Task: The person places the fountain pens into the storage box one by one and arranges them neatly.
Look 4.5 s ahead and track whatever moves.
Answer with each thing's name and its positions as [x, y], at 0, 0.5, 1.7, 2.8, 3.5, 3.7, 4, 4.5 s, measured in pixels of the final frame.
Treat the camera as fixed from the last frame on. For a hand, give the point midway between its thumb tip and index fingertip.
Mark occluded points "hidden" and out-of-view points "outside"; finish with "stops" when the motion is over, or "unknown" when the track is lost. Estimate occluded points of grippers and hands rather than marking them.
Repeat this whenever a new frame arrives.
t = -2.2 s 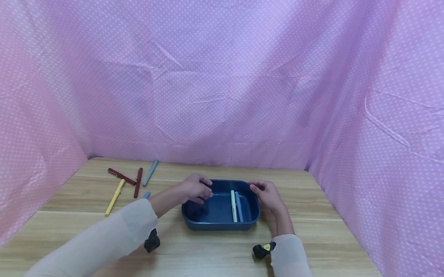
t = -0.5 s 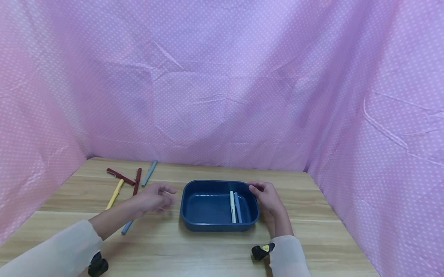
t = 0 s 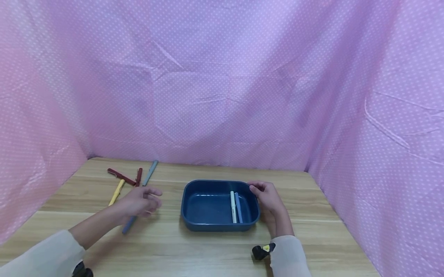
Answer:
light blue fountain pen: [135, 216] [135, 216] [136, 213] [144, 207] [151, 194] [153, 193] [158, 188] [164, 185]
left hand: [154, 202] [141, 201] [135, 209] [143, 202] [149, 192] [151, 189] [156, 186] [162, 181]

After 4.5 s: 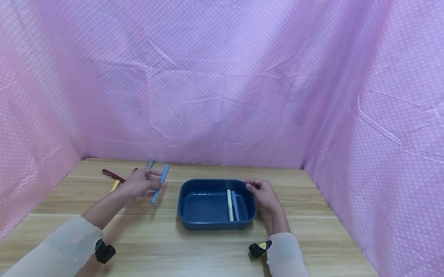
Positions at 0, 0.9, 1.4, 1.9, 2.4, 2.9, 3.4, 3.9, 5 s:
light blue fountain pen: [160, 184] [176, 181] [184, 182] [188, 184] [196, 184] [205, 188] [210, 194] [216, 201] [223, 206]
left hand: [159, 181] [174, 178] [182, 179] [187, 182] [195, 181] [204, 186] [210, 193] [216, 200] [222, 208]

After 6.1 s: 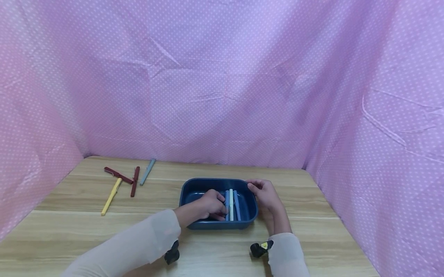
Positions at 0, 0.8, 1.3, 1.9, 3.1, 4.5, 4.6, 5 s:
left hand: [225, 209] [226, 209] [226, 209] [219, 200] [196, 181] [173, 174] [171, 173] [161, 171]

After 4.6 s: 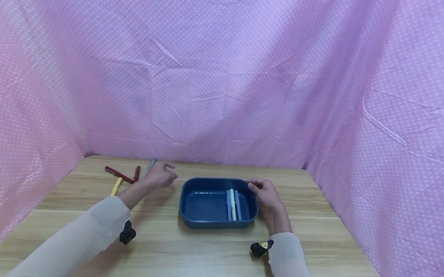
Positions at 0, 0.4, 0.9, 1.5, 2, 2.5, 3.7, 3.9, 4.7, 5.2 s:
left hand: [172, 173] [161, 171] [143, 169] [122, 168] [114, 174] [112, 183] [111, 191] [111, 191] [111, 188] [113, 187]

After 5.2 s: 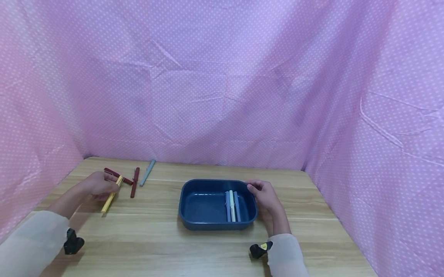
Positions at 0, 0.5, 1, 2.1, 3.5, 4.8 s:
yellow fountain pen: [112, 194] [115, 190] [118, 187] [133, 182] [166, 176] [192, 181]
left hand: [112, 188] [115, 184] [117, 179] [133, 173] [168, 169] [195, 174]

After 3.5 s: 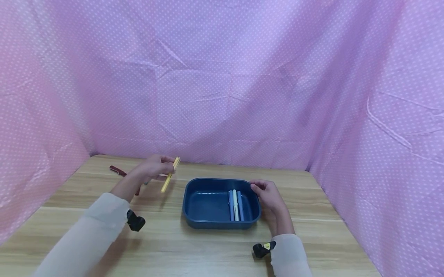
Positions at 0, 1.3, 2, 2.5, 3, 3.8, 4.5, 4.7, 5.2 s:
yellow fountain pen: [171, 175] [196, 180] [209, 190] [215, 198] [217, 205] [221, 205] [224, 205] stops
left hand: [172, 167] [199, 173] [212, 184] [218, 193] [221, 200] [223, 203] stops

